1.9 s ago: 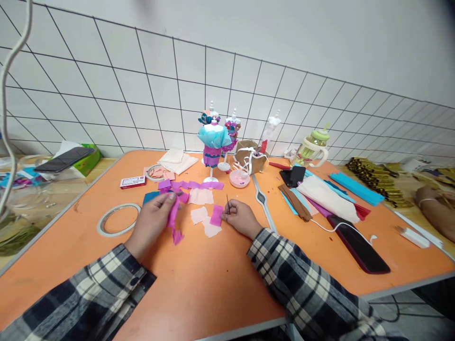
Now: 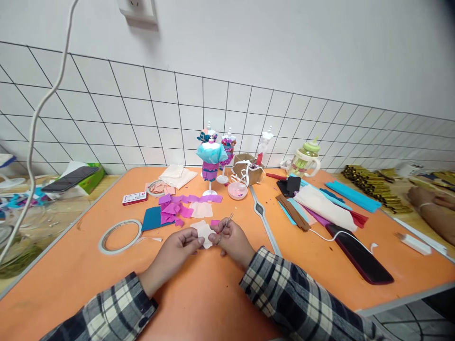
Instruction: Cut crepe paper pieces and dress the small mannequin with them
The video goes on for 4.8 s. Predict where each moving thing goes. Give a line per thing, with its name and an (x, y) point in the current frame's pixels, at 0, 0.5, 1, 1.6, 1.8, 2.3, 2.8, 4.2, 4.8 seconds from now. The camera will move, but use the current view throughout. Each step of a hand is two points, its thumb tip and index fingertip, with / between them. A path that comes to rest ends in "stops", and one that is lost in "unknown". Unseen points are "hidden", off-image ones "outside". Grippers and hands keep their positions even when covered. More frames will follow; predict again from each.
small metal scissors: (225, 225) (229, 219) (218, 209) (214, 219) stops
long magenta crepe paper strip: (174, 210) (174, 210) (218, 216) (212, 218) (210, 213) (212, 217) stops
pale pink crepe paper piece: (204, 234) (201, 241) (204, 252) (206, 251) (204, 251) (198, 255) (205, 252) stops
left hand: (207, 239)/(202, 244) (195, 241)/(194, 248) (198, 252)/(203, 253) (205, 263)/(207, 257) (204, 264)/(205, 253) (198, 261)/(202, 255) (199, 260)/(201, 266) (201, 256)/(205, 260) (200, 254)/(200, 259)
right hand: (209, 236)/(220, 230) (225, 231)/(229, 222) (219, 216)/(223, 210) (218, 231)/(218, 218) (214, 220)/(215, 215) (208, 259)/(207, 259) (207, 263)/(207, 259) (209, 254)/(211, 257) (209, 255)/(211, 254)

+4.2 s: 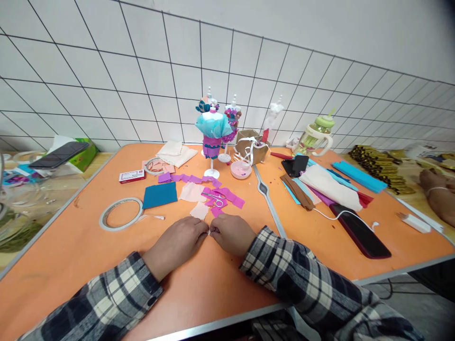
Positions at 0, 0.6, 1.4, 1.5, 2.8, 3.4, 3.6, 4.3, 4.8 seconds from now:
small metal scissors: (217, 200) (217, 200) (217, 200) (217, 200) (213, 192) (221, 195) (215, 225) (212, 235) (211, 231)
pale pink crepe paper piece: (209, 232) (209, 231) (207, 228) (205, 226) (197, 213) (195, 211) (196, 209) (204, 218) (202, 218)
left hand: (203, 233)/(208, 236) (203, 231)/(203, 235) (205, 229)/(205, 235) (201, 227)/(202, 232) (197, 212)/(194, 218) (197, 208)/(193, 217) (197, 210)/(194, 217) (204, 222)/(200, 227) (204, 222)/(200, 229)
right hand: (211, 231)/(214, 234) (212, 232)/(214, 231) (213, 230)/(214, 228) (219, 214)/(218, 213) (218, 196)/(214, 190) (216, 200)/(217, 192) (207, 238)/(214, 228) (205, 250)/(213, 242) (207, 249)/(209, 244)

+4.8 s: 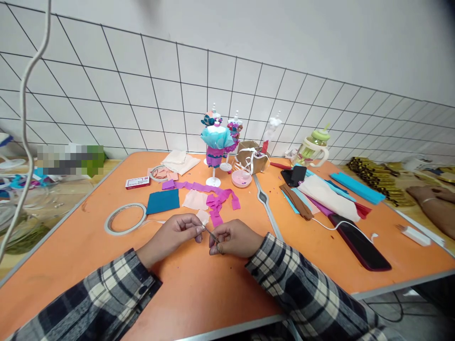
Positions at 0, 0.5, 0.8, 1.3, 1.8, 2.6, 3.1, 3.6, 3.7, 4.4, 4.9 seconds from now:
small metal scissors: (213, 237) (221, 214) (220, 216) (221, 217) (222, 219) (222, 225) (213, 245) (214, 244) (214, 244) (215, 244) (239, 202)
pale pink crepe paper piece: (204, 224) (207, 216) (208, 217) (209, 231) (210, 226) (212, 229) (209, 223) stops
left hand: (206, 228)/(202, 234) (205, 220)/(212, 216) (208, 220)/(212, 217) (208, 222)/(206, 235) (211, 227)/(205, 237) (209, 230)/(209, 234) (207, 225)/(205, 231) (206, 226)/(205, 231) (205, 226)/(205, 232) (206, 229)/(205, 234) (207, 224)/(208, 229)
right hand: (208, 255)/(210, 250) (209, 227)/(214, 222) (204, 228)/(214, 222) (217, 230)/(213, 232) (211, 232)/(219, 223) (209, 231)/(220, 224) (201, 258)/(211, 251) (200, 255)/(210, 253) (200, 256)/(210, 254) (204, 257)/(210, 257) (233, 213)/(238, 211)

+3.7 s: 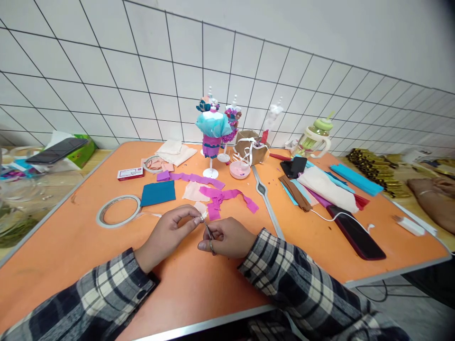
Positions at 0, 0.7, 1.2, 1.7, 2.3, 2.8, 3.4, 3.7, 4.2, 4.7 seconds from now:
small metal scissors: (210, 237) (211, 237) (236, 194) (251, 194) stops
small magenta crepe paper rectangle: (214, 213) (214, 213) (214, 213) (214, 213) (214, 213) (214, 213) (214, 213) (215, 211) (223, 214) (221, 213)
pale pink crepe paper piece: (205, 215) (203, 219) (202, 216) (201, 214) (204, 216) (207, 225) (198, 223) (197, 214) (184, 211) (188, 216)
left hand: (201, 219)/(201, 224) (202, 222)/(202, 226) (204, 217)/(204, 222) (204, 214)/(205, 223) (206, 216)/(209, 219) (210, 222)/(210, 229) (200, 213)/(201, 220) (202, 208)/(204, 210) (186, 202)/(187, 207) (191, 209)/(193, 214)
right hand: (196, 248)/(207, 246) (201, 249)/(207, 249) (230, 205)/(236, 203) (245, 205)/(251, 193) (245, 201)/(252, 199) (208, 224)/(210, 223) (211, 229)/(213, 230) (218, 219)/(219, 219) (231, 212)/(227, 212) (214, 230)/(214, 231)

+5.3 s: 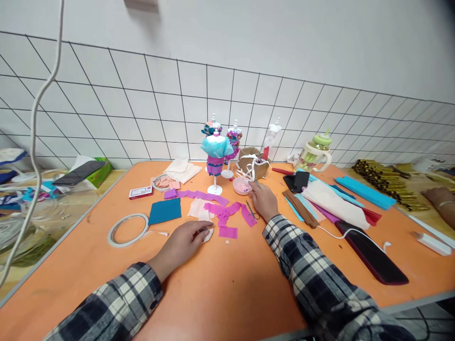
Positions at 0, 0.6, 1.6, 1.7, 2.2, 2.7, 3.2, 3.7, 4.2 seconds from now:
small magenta crepe paper rectangle: (228, 232) (230, 228) (213, 258) stops
white tape roll: (129, 230) (129, 230) (131, 229) (131, 229) (138, 208) (211, 233) (205, 233) (213, 238) (211, 233)
left hand: (206, 231)/(212, 225) (204, 244)/(209, 241) unknown
right hand: (251, 191)/(251, 185) (234, 232)/(234, 233) (221, 240)/(214, 230) (215, 249)/(210, 233) (225, 229)/(220, 218) (224, 243)/(217, 246) (217, 249)/(210, 244) (221, 246)/(218, 248) (224, 239)/(222, 242)

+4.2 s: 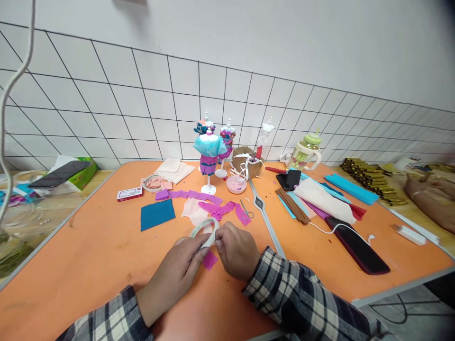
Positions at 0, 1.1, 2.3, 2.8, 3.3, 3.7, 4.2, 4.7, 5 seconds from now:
white tape roll: (205, 234) (198, 226) (136, 209) (125, 219) (129, 225) stops
left hand: (206, 251)/(214, 237) (195, 246)/(214, 229) (139, 226)/(149, 207) (136, 228)/(140, 208) (147, 234)/(149, 218) (175, 254)/(186, 252) (190, 264)/(201, 259) (211, 260)/(215, 259) (211, 260)/(216, 260)
right hand: (218, 240)/(216, 242) (217, 238)/(216, 250) (249, 210)/(244, 211) (245, 227)/(242, 231) (246, 235)/(242, 234) (247, 229)/(242, 231) (241, 234)/(230, 225) (240, 237)/(236, 233) (245, 230)/(244, 230)

